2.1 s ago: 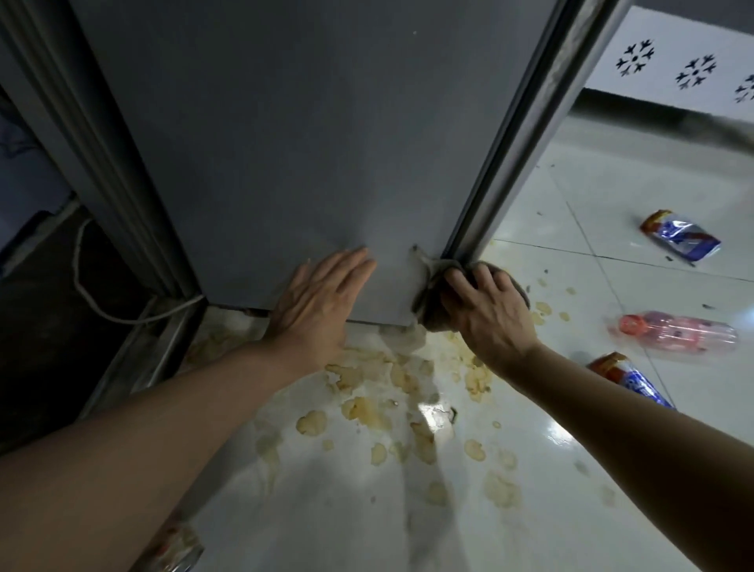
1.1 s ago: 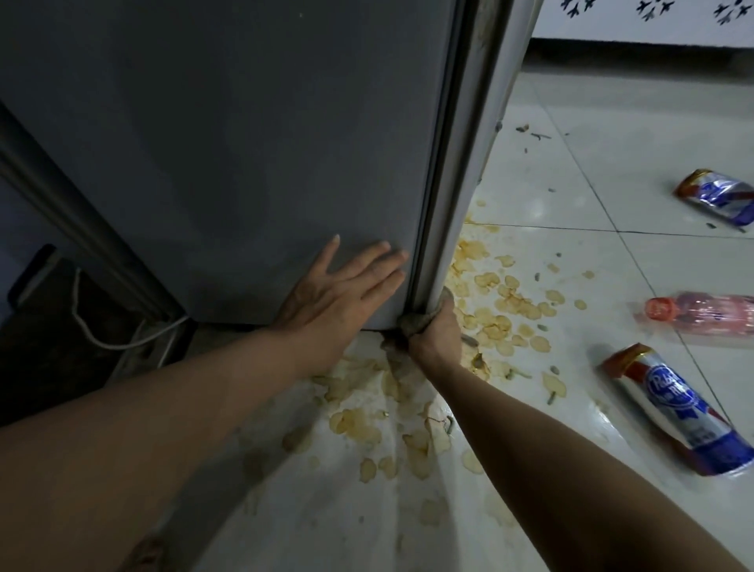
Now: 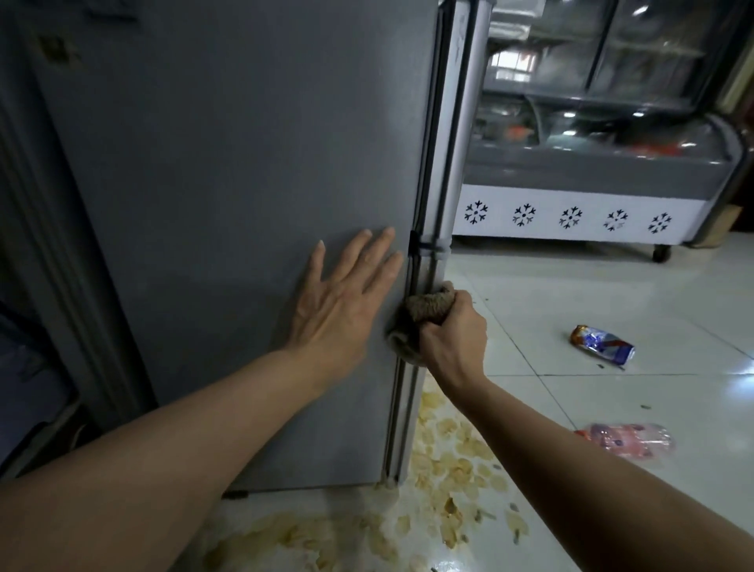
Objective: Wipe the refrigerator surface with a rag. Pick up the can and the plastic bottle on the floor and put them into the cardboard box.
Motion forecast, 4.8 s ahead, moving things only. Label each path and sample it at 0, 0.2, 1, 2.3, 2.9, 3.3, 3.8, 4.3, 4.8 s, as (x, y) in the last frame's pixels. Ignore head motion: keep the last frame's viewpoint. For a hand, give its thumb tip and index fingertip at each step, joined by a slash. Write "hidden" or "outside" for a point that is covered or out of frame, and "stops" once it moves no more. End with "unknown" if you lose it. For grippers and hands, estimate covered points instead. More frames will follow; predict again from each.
brown-grey rag: (419, 321) (425, 289) (428, 244) (495, 61) outside outside outside outside hidden
left hand: (355, 305)/(395, 235) (354, 281)/(392, 212) (377, 116)/outside (366, 41)/(391, 2) outside outside unknown
right hand: (431, 325)/(440, 298) (432, 281)/(449, 262) (432, 208)/(457, 197) outside outside outside outside outside/(139, 181) outside/(255, 563)

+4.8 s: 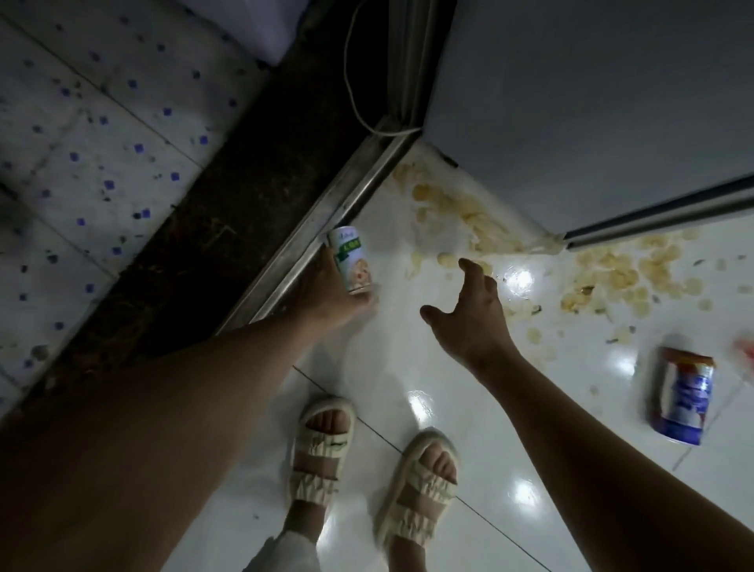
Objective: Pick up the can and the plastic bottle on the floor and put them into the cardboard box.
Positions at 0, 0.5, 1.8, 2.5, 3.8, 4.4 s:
white and green can: (350, 261) (355, 264) outside outside hidden hidden
tall Pabst Blue Ribbon can: (684, 396) (684, 396) (684, 396) (684, 396) outside hidden
left hand: (374, 294)/(334, 249) (364, 262)/(316, 248) (676, 453)/(661, 365) (703, 419)/(697, 362) outside unknown
right hand: (424, 306)/(463, 255) (420, 316)/(449, 281) outside (723, 456)/outside outside unknown

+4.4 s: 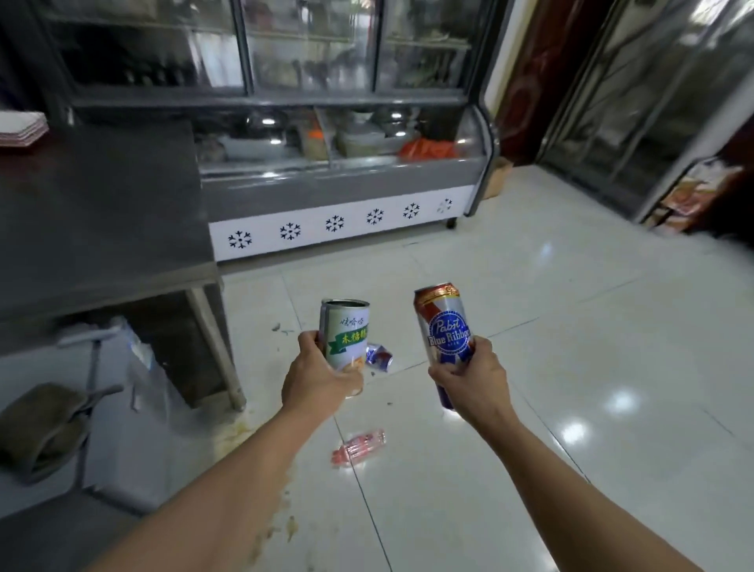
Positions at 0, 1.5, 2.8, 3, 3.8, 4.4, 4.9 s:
white and green can: (344, 344) (621, 199) (634, 119) (637, 109) (608, 90) (582, 81) (569, 78)
tall Pabst Blue Ribbon can: (445, 342) (710, 192) (687, 109) (682, 105) (636, 85) (596, 77) (567, 73)
left hand: (360, 366)/(327, 339) (656, 192)/(629, 174) (653, 111)/(639, 100) (655, 103)/(645, 91) (622, 86)/(611, 80) (591, 79)/(582, 73) (572, 78)/(561, 76)
right hand: (430, 367)/(462, 341) (709, 198)/(730, 190) (686, 107)/(697, 105) (681, 103)/(692, 101) (639, 83)/(644, 81) (601, 76)/(603, 73) (574, 72)/(570, 70)

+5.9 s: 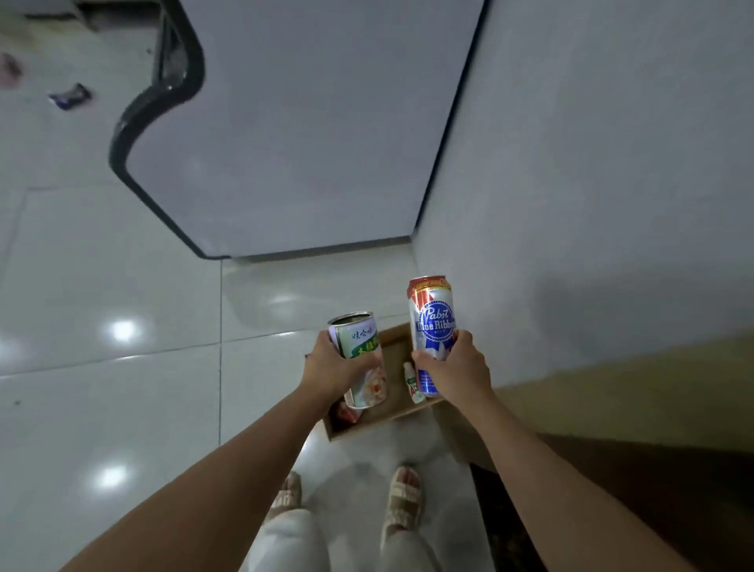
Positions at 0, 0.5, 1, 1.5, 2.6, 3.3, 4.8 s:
white and green can: (358, 360) (371, 374) (369, 385) (368, 386) (357, 392) hidden hidden
tall Pabst Blue Ribbon can: (434, 334) (413, 357) (391, 376) (387, 386) (377, 392) hidden hidden
left hand: (381, 357)/(358, 339) (384, 367)/(365, 366) (377, 379)/(362, 381) (375, 383)/(357, 385) (302, 351)/(277, 348) outside outside
right hand: (412, 352)/(445, 335) (400, 371)/(420, 355) (384, 387)/(400, 368) (384, 395)/(400, 378) (342, 356)/(358, 315) outside outside

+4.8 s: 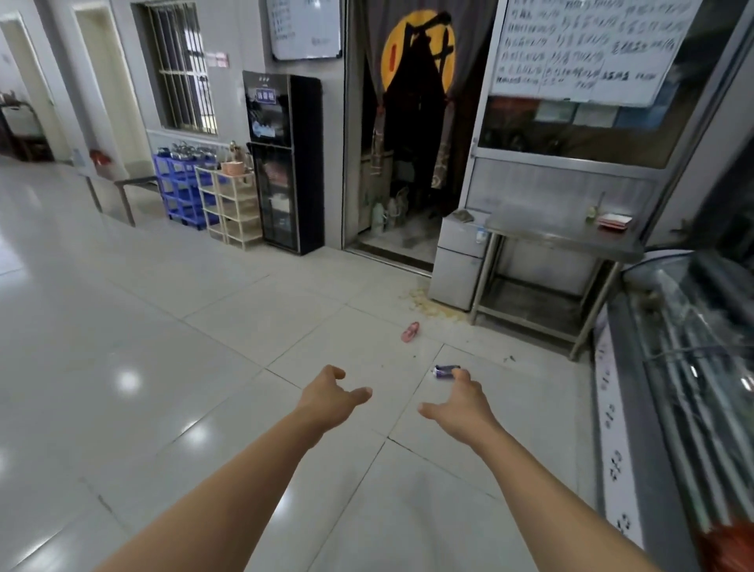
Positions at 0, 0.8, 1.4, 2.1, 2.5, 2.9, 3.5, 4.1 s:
crushed Pabst Blue Ribbon can: (445, 372) (445, 372) (445, 372) (445, 372) (445, 372) (445, 372) (447, 373) (432, 339)
left hand: (371, 385)/(344, 374) (424, 259)/(411, 259) (423, 236)/(416, 238) (452, 254)/(448, 256) (451, 286)/(448, 288) (445, 325)/(443, 325) (433, 348)/(432, 347) (415, 328)/(411, 323)
right hand: (416, 402)/(447, 372) (447, 266)/(469, 264) (443, 244)/(461, 246) (460, 262)/(476, 268) (457, 297)/(468, 304) (446, 335)/(457, 344) (440, 366)/(449, 375) (425, 336)/(432, 340)

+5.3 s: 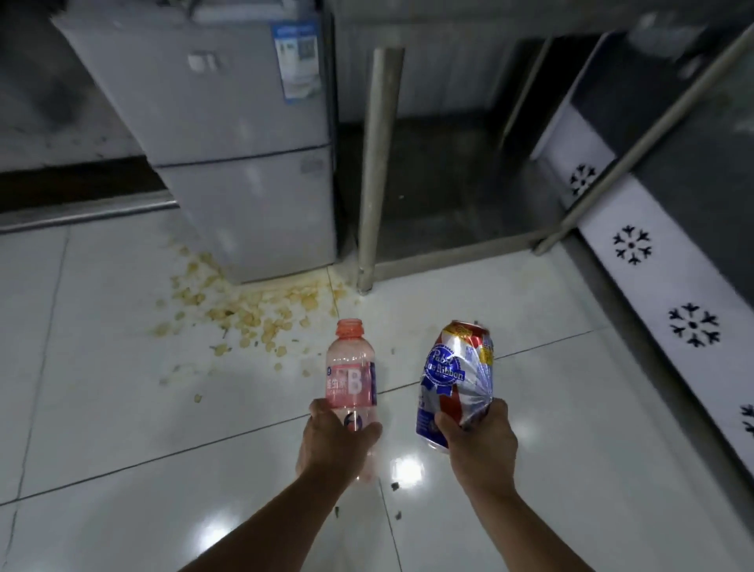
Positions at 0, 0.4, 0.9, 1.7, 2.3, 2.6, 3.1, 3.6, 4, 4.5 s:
crushed Pabst Blue Ribbon can: (456, 383) outside hidden hidden hidden hidden hidden hidden hidden hidden
pink plastic bottle: (351, 392) (558, 325) hidden hidden hidden hidden hidden hidden hidden hidden
left hand: (378, 421)/(338, 403) (667, 432)/(527, 357) unknown
right hand: (438, 411)/(471, 401) outside unknown

